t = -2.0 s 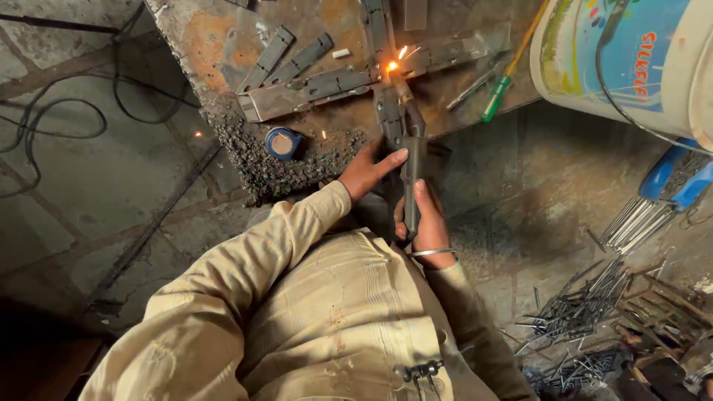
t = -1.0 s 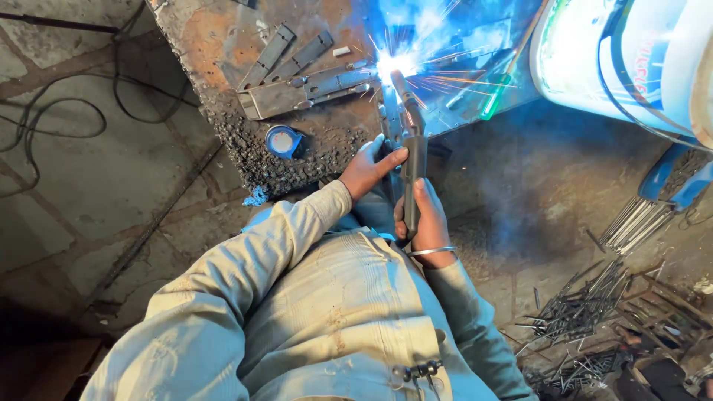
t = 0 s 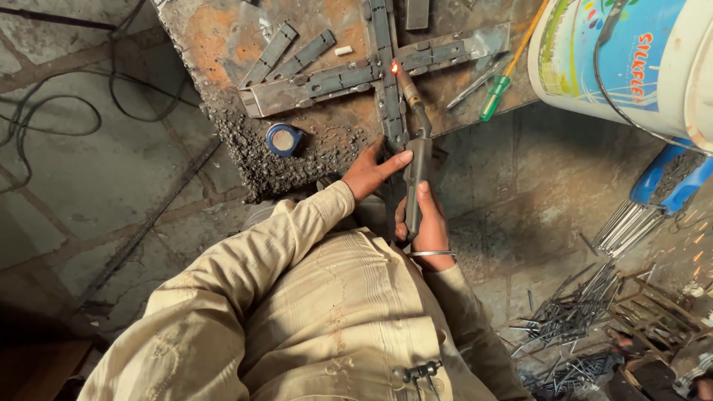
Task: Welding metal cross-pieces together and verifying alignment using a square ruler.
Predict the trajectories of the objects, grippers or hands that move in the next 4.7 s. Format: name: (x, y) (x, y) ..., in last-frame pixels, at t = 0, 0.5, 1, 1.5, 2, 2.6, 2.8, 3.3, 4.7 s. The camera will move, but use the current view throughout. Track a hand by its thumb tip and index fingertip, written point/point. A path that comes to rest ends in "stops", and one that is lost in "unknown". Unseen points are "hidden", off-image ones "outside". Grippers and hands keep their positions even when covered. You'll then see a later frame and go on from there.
left hand: (408, 156)/(389, 136) (407, 155)/(398, 140) (405, 152)/(404, 151) (407, 151)/(391, 137) (400, 147)/(387, 135) (400, 146)/(399, 141) stops
right hand: (428, 182)/(407, 194) (429, 182)/(408, 192) (427, 179)/(406, 184) (431, 181)/(409, 201) (424, 179)/(404, 182) stops

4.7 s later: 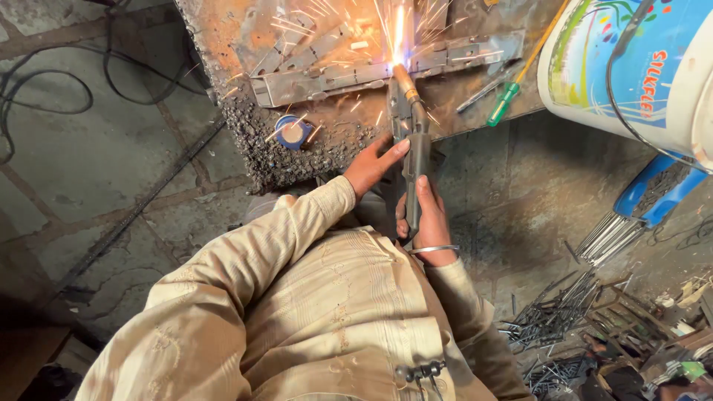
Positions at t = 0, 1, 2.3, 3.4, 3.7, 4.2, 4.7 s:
MIG welding torch: (419, 145) (418, 144) (418, 145) (417, 145) (415, 144) (444, 146) (483, 165)
flat metal cross-piece with holes: (399, 67) (399, 67) (399, 67) (399, 67) (399, 67) (399, 67) (423, 49)
left hand: (404, 145)/(403, 139) (403, 142)/(403, 135) (404, 144)/(408, 141) (401, 144)/(385, 138) (401, 143)/(399, 139) (405, 153)/(386, 134) (346, 73)/(344, 55)
right hand: (426, 179)/(405, 180) (426, 176)/(405, 187) (426, 177)/(406, 184) (426, 177)/(403, 175) (425, 176)/(403, 179) (446, 178)/(421, 193) (482, 198)/(452, 180)

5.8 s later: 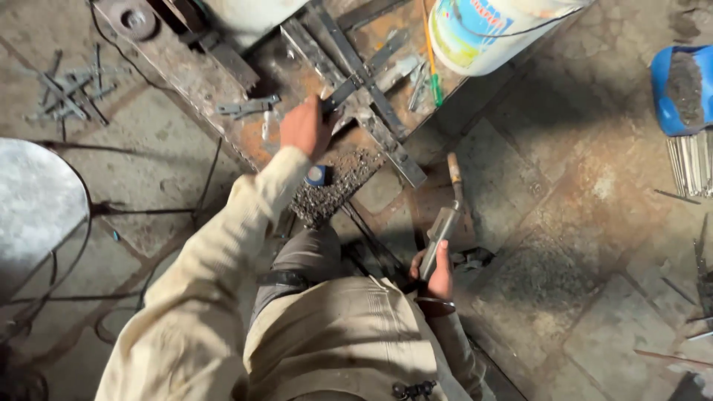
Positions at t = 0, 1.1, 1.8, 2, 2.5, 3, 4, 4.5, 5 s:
MIG welding torch: (447, 219) (364, 229) (391, 201) (396, 190) (360, 191) (337, 201) (279, 162) (268, 147) (266, 141)
flat metal cross-piece with holes: (361, 77) outside (263, 34) (228, 68) (254, 79) (262, 73) stops
left hand: (340, 109)/(321, 111) outside (236, 98)/(235, 115) (209, 121)/(217, 136) (212, 108)/(215, 113) (218, 98)/(219, 102) (210, 74)/(207, 69) stops
right hand: (447, 241)/(420, 256) (360, 243)/(339, 240) (390, 217)/(359, 235) (396, 207)/(363, 227) (341, 210)/(336, 210) (315, 219)/(314, 217) (269, 181)/(267, 187) (259, 160)/(258, 168) (258, 153)/(256, 165)

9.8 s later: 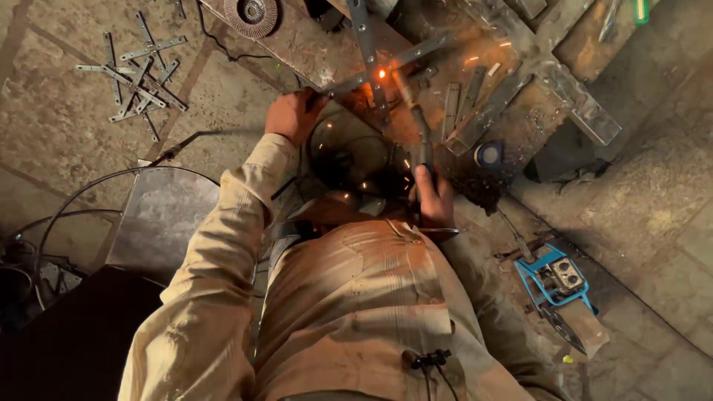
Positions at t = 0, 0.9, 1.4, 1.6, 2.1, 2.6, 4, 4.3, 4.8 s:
MIG welding torch: (424, 150) (411, 147) stops
left hand: (326, 98)/(315, 100) (398, 153)/(384, 151) (406, 159)/(398, 165) (405, 158)/(399, 164) (406, 158)/(402, 159) (405, 159)/(401, 160) (406, 159)/(403, 159) (407, 159)/(403, 158) (407, 159)/(403, 164)

